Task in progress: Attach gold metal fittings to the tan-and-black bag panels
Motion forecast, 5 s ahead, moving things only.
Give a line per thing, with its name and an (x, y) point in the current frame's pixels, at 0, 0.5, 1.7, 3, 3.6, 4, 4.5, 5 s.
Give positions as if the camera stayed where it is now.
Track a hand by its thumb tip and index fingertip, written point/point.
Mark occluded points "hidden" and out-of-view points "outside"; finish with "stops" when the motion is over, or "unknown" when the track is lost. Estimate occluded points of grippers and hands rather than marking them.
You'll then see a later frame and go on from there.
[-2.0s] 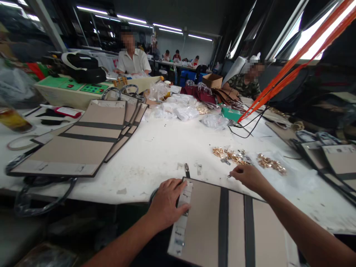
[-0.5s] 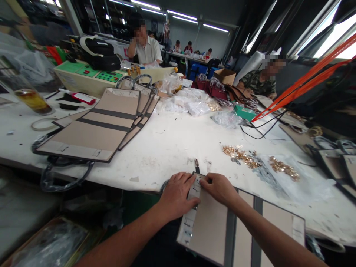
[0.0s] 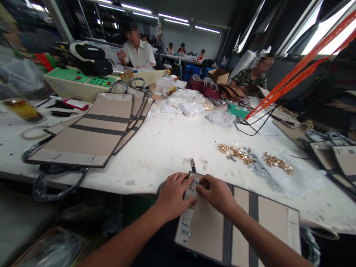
tan-and-black bag panel: (236, 226) (236, 226) (236, 226) (236, 226) (236, 226) (236, 226) (242, 230) (249, 232)
left hand: (195, 200)/(195, 177) (194, 199)/(195, 177) (194, 182)/(197, 180) (193, 182)/(196, 182) (195, 182)/(197, 180) (195, 183)/(198, 178) (194, 176)/(192, 173) (198, 180)/(192, 179)

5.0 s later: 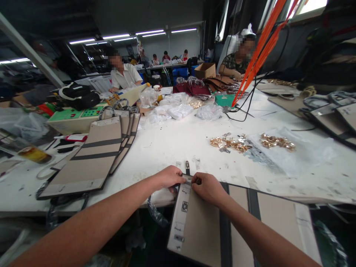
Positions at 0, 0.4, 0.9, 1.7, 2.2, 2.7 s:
tan-and-black bag panel: (238, 226) (235, 223) (227, 219) (224, 215) (223, 218) (227, 219)
dark metal hand tool: hidden hidden (200, 177) (179, 176) (173, 175) hidden
right hand: (197, 185)/(193, 185) (197, 177)/(195, 178) (206, 158)/(208, 172) (182, 159)/(189, 174) (168, 159)/(179, 173) (187, 167)/(196, 181)

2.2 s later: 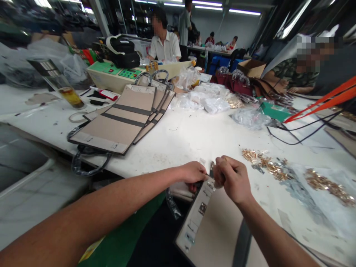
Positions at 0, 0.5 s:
right hand: (215, 153)/(222, 174) (232, 170)/(235, 189)

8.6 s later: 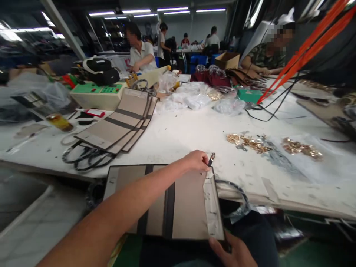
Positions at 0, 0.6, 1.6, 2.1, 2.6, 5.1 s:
tan-and-black bag panel: (159, 202) (154, 205) (155, 190) stops
left hand: (208, 171)/(205, 166) (193, 170)/(190, 166) (203, 192)/(202, 172) (206, 193)/(203, 168) (198, 180)/(201, 167) (201, 184)/(202, 170)
right hand: (212, 239)/(210, 240) (209, 181)/(207, 172) (210, 180)/(208, 171) (208, 179)/(207, 169) (205, 177)/(206, 173) (216, 182)/(214, 179)

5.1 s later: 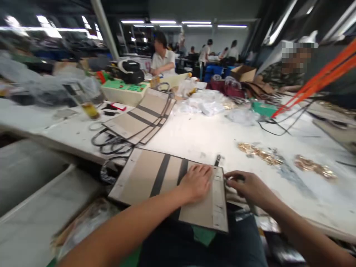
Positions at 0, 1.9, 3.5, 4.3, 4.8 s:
dark metal hand tool: hidden hidden hidden (256, 164) (220, 161)
small metal backing plate: hidden hidden hidden (243, 167) (214, 167)
left hand: (214, 181)/(216, 169) (211, 177)/(216, 166) (209, 176)/(216, 166) (210, 179)/(215, 166) (212, 181)/(213, 166)
right hand: (229, 181)/(227, 179) (270, 174)/(266, 179) unknown

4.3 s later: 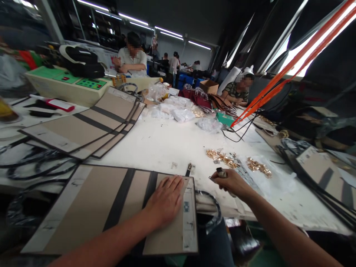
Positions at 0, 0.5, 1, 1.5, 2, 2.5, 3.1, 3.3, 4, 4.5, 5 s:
dark metal hand tool: (221, 174) (191, 175) (190, 175) (194, 173) (196, 175) (196, 176) (204, 174) (204, 173) (195, 169) (194, 165) (196, 171)
small metal backing plate: (211, 178) (185, 181) (185, 183) (186, 183) (187, 184) (187, 183) (188, 186) stops
right hand: (215, 180)/(213, 180) (190, 184)/(187, 185) (190, 184)/(189, 185) (191, 182)/(187, 181) (190, 184)/(189, 182) (192, 182)/(191, 181) (204, 160)/(206, 171) (203, 162)/(205, 172) (185, 164)/(190, 175) (181, 164)/(186, 174) (185, 168)/(189, 176)

